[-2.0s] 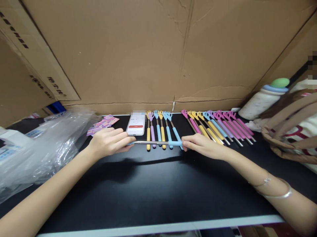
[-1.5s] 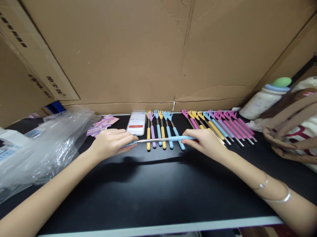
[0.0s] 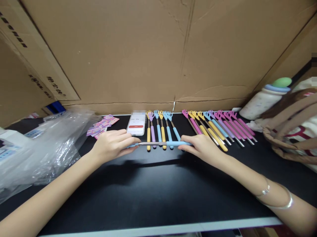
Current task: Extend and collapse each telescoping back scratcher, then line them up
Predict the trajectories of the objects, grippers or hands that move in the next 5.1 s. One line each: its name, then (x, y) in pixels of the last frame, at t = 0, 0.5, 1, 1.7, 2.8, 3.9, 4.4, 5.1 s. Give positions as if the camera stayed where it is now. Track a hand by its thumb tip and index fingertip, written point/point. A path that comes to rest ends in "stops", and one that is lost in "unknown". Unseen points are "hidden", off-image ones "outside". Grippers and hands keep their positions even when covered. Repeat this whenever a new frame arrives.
light blue telescoping back scratcher: (159, 144) (161, 143) (160, 150) (161, 147) (162, 151) (161, 149) (161, 151) (161, 143)
left hand: (137, 143)/(138, 141) (139, 144)/(139, 143) (140, 148)/(139, 144) (143, 150)/(143, 147) (144, 149)/(147, 145) (146, 151)/(147, 149) (146, 151)/(149, 147) (139, 140)/(141, 134)
right hand: (177, 147)/(184, 149) (179, 146)/(187, 146) (176, 151)/(185, 160) (177, 148)/(185, 149) (176, 151)/(182, 162) (173, 151)/(180, 152) (172, 152)/(180, 158) (176, 145)/(179, 147)

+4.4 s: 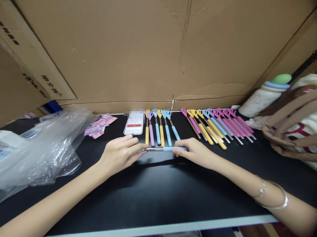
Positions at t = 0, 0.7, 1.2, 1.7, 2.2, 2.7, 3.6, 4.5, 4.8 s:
light blue telescoping back scratcher: (159, 149) (159, 141) (155, 136) (155, 138) (155, 144) (155, 146) (159, 147) (160, 139) (159, 136)
left hand: (144, 150)/(147, 146) (137, 139)/(139, 133) (132, 129)/(132, 132) (133, 131)/(132, 134) (131, 139)/(131, 139) (133, 141)/(133, 141) (139, 140)/(138, 139) (137, 132)/(138, 134) (135, 132)/(137, 133)
right hand: (171, 150)/(179, 157) (175, 144)/(178, 145) (176, 139)/(176, 137) (176, 140)/(177, 140) (175, 141)/(180, 145) (172, 145)/(179, 149) (175, 151)/(180, 149) (180, 137)/(181, 136) (182, 130)/(183, 132)

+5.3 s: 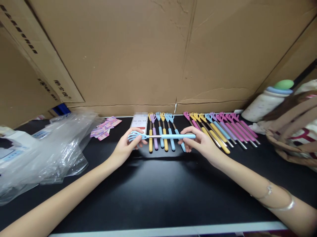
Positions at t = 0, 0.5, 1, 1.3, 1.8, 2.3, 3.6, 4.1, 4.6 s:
light blue telescoping back scratcher: (161, 136) (162, 138) (162, 139) (161, 139) (162, 140) stops
left hand: (143, 135)/(141, 135) (145, 140)/(145, 141) (144, 140)/(144, 140) (144, 141)/(143, 141) (144, 141)/(144, 143) (143, 142)/(142, 144) (143, 143)/(141, 145) (144, 142)/(143, 145) (146, 143)/(144, 146)
right hand: (182, 138)/(182, 135) (182, 139)/(181, 139) (182, 141)/(180, 141) (181, 141)/(180, 141) (182, 141)/(181, 142) (180, 145)/(178, 147) (180, 146)/(181, 150) (182, 145)/(183, 145) (182, 146)/(183, 146)

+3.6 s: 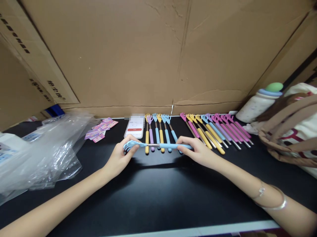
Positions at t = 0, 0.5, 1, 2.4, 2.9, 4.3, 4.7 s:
right hand: (176, 147)/(177, 151) (178, 146)/(179, 146) (177, 147)/(179, 147) (175, 149)/(177, 154) (175, 150)/(178, 148) (175, 149)/(177, 153) (174, 153)/(175, 150)

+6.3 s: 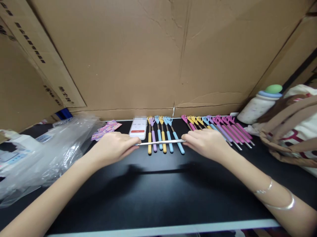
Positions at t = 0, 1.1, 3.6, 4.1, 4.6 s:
light blue telescoping back scratcher: (161, 142) (164, 125) (164, 121) (165, 125) (168, 126)
left hand: (136, 145)/(133, 145) (94, 129)/(92, 130) (88, 122)/(85, 119) (90, 126)/(88, 123) (101, 129)/(96, 124)
right hand: (183, 141)/(188, 141) (233, 123)/(234, 122) (251, 116)/(257, 111) (250, 119)/(256, 117) (239, 119)/(247, 119)

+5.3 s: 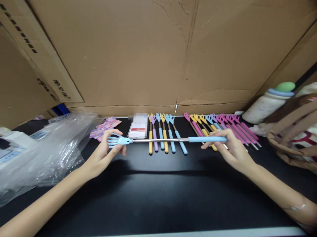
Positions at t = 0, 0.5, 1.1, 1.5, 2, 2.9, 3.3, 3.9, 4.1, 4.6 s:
light blue telescoping back scratcher: (166, 140) (171, 140) (168, 148) (167, 147) (166, 148) (166, 152) (173, 135) (172, 132) (172, 132) (169, 155)
left hand: (121, 144)/(121, 136) (128, 145)/(128, 139) (141, 152)/(141, 146) (142, 151)/(141, 144) (143, 146)/(147, 142) (151, 149)/(145, 153) (115, 134)/(108, 137) (109, 132)/(105, 133) (110, 132)/(107, 134) (159, 154)/(150, 157)
right hand: (214, 142)/(215, 140) (212, 142)/(214, 139) (195, 149)/(196, 148) (194, 148)/(194, 147) (186, 150)/(184, 148) (175, 152)/(181, 152) (225, 131)/(225, 135) (226, 136)/(229, 135) (226, 135)/(230, 136) (174, 158)/(181, 157)

